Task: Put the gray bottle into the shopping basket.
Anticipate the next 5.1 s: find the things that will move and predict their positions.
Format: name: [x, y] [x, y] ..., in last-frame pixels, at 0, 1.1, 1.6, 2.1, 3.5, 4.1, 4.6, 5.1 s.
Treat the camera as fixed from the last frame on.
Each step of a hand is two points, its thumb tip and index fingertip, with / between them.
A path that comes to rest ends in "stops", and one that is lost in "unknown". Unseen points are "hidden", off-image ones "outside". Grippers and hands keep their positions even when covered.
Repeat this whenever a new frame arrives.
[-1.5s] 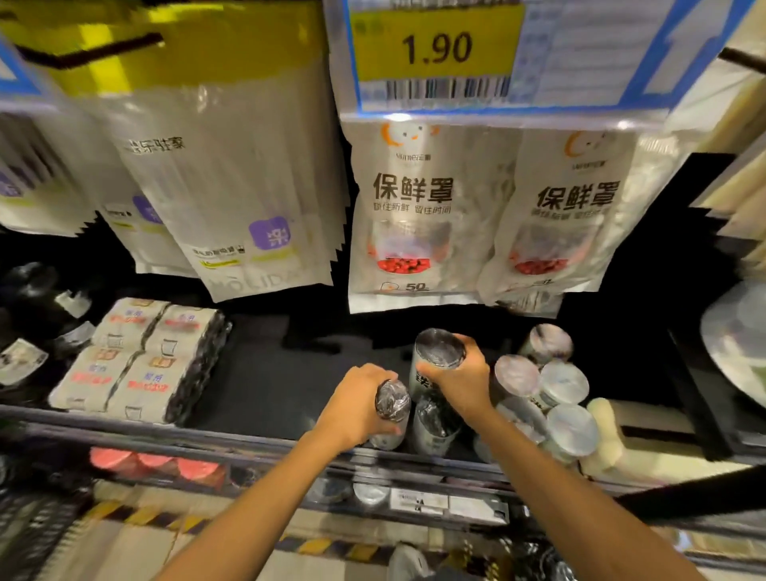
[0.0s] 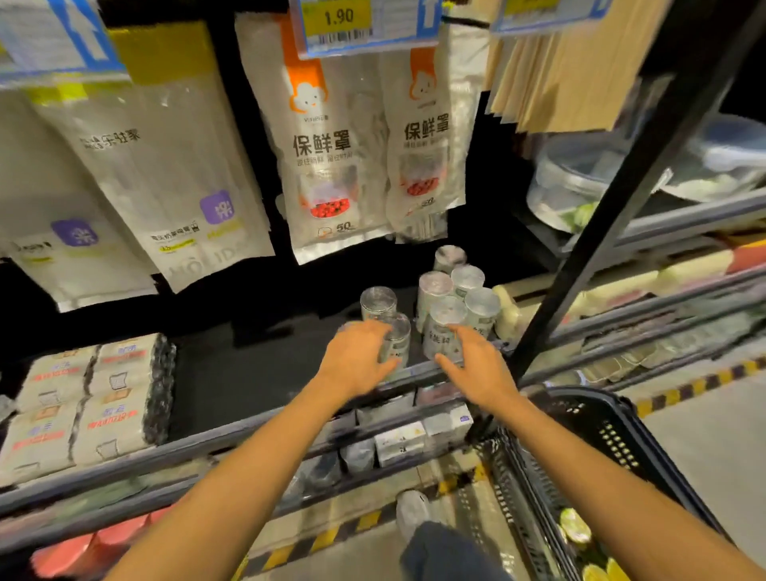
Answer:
gray bottle with clear lid: hidden [534, 445] [534, 445] [525, 445] [617, 425] [482, 389] [317, 294] [320, 290]
gray bottle with clear lid: hidden [562, 434] [562, 434] [545, 435] [685, 432] [558, 379] [425, 269] [405, 251]
left hand: [401, 354]/[391, 322] [614, 449]/[586, 424] [555, 455]/[534, 450] [541, 455]/[515, 445] [651, 442]/[613, 415] [515, 386]/[472, 358] [338, 298]/[313, 273] [337, 302]/[317, 273]
right hand: [435, 352]/[447, 321] [660, 476]/[665, 457] [580, 462]/[586, 454] [540, 450]/[551, 428] [679, 449]/[683, 407] [564, 390]/[561, 323] [421, 273]/[440, 232] [398, 267]/[412, 229]

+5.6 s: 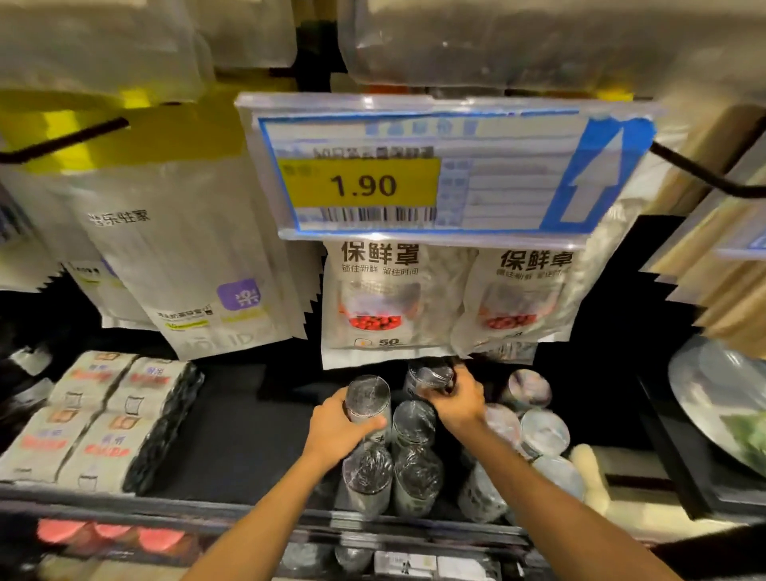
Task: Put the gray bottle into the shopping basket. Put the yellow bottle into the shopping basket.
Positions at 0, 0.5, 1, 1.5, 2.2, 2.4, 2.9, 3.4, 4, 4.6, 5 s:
gray bottle with clear lid: [429, 380] [415, 381] stops
left hand: [385, 422]/[369, 391] [392, 437]/[365, 407] [392, 434]/[368, 411] [389, 422]/[368, 382] outside outside outside outside outside outside outside
right hand: [415, 389]/[437, 370] [399, 393]/[423, 382] [400, 390]/[425, 380] [413, 399]/[437, 375] outside outside outside outside outside outside outside

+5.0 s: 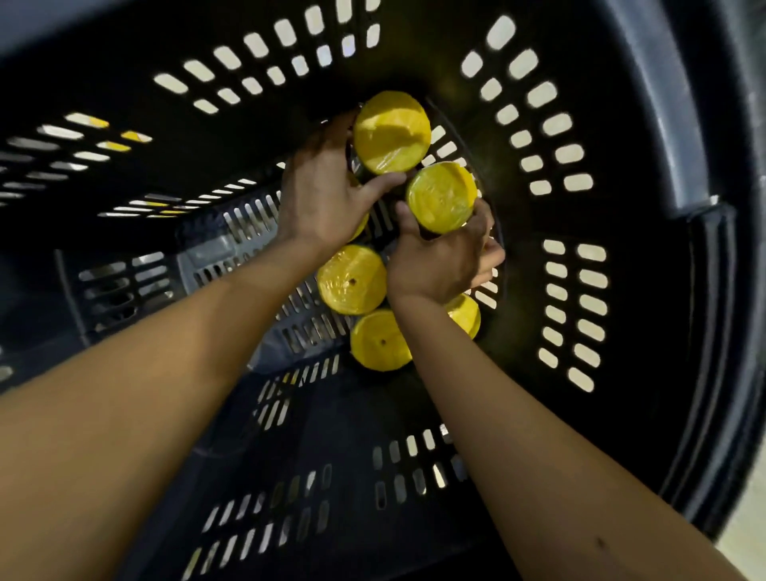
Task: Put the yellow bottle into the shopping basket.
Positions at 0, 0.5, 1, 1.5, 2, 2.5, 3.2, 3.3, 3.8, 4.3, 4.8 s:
yellow-lidded bottle with orange label: [390, 137] [316, 110] hidden hidden hidden hidden hidden hidden hidden hidden hidden
yellow-lidded bottle with orange label: [439, 200] [482, 219] hidden hidden hidden hidden hidden hidden hidden hidden hidden
left hand: [405, 168]/[356, 110] [366, 192]/[244, 67] unknown
right hand: [399, 200]/[474, 199] [429, 284]/[542, 162] unknown

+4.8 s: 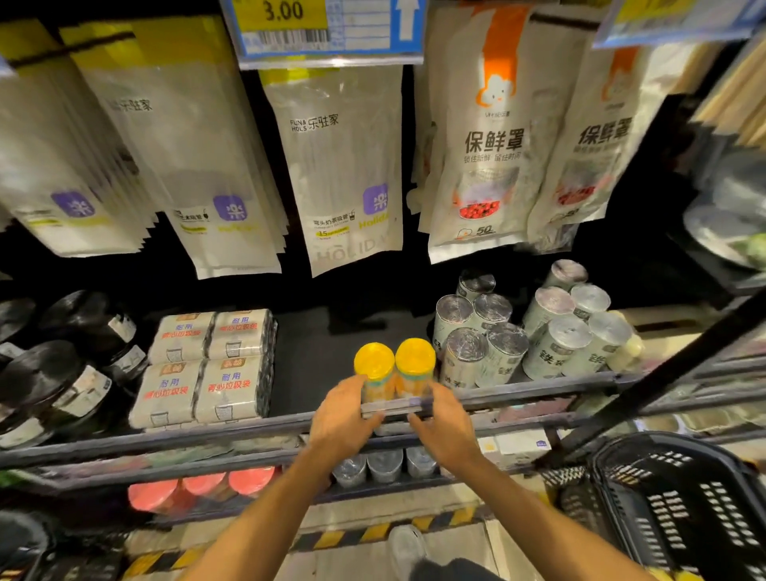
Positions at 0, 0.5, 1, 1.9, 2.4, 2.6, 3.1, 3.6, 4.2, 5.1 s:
left hand: [384, 407]/[373, 379] [472, 512]/[471, 454] outside/[703, 534] outside outside outside outside outside outside outside
right hand: [408, 411]/[420, 384] [515, 538]/[543, 496] outside outside outside outside outside outside outside outside

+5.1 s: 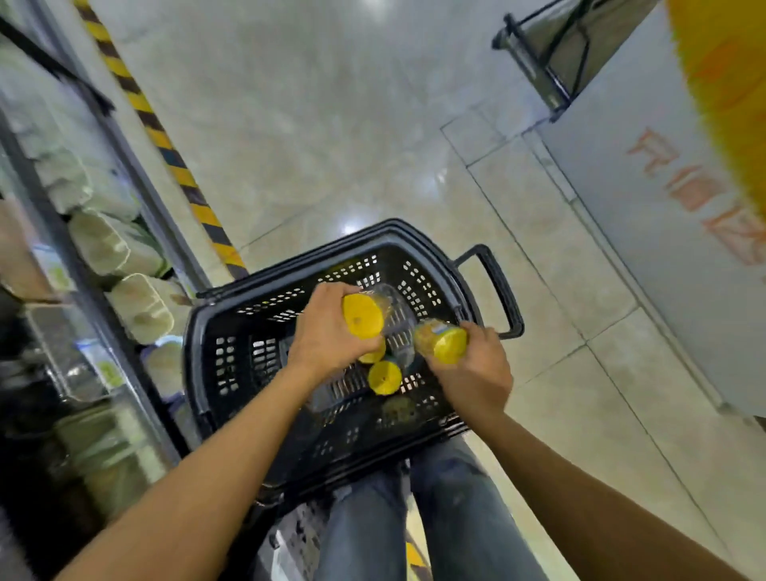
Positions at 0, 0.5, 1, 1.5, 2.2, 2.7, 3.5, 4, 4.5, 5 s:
yellow-lidded bottle with orange label: [365, 315] [257, 278] hidden hidden hidden hidden outside outside outside outside
yellow-lidded bottle with orange label: [440, 343] [428, 281] hidden hidden hidden hidden outside outside outside outside
left hand: [384, 341]/[357, 297] [313, 302]/[217, 144] unknown
right hand: [423, 347]/[457, 323] [371, 321]/[421, 167] unknown

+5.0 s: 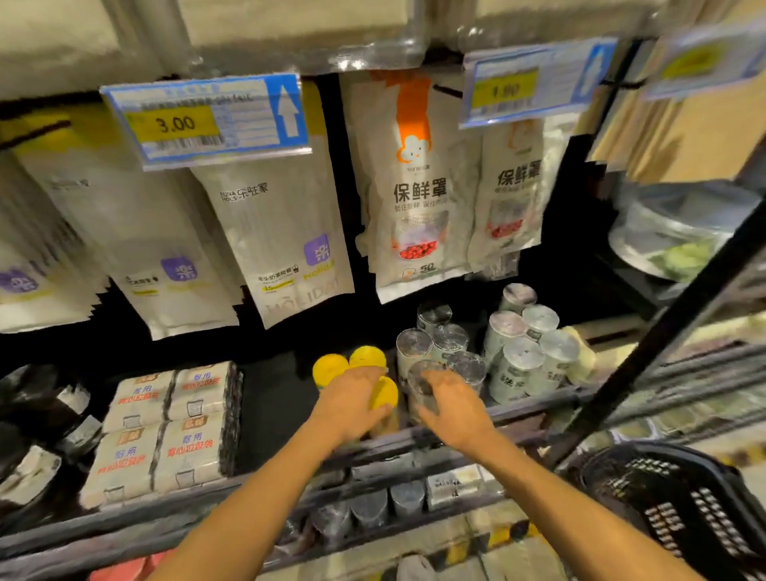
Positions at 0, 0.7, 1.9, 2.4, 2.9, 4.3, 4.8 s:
yellow-lidded bottle with teal label: outside outside outside outside outside outside [652, 478]
yellow-lidded bottle with teal label: outside outside outside outside outside outside [743, 478]
left hand: [392, 400]/[388, 361] outside/[693, 532] outside/[646, 571] unknown
right hand: [415, 401]/[420, 374] outside outside [643, 577]/outside outside outside [732, 489]/[730, 402]

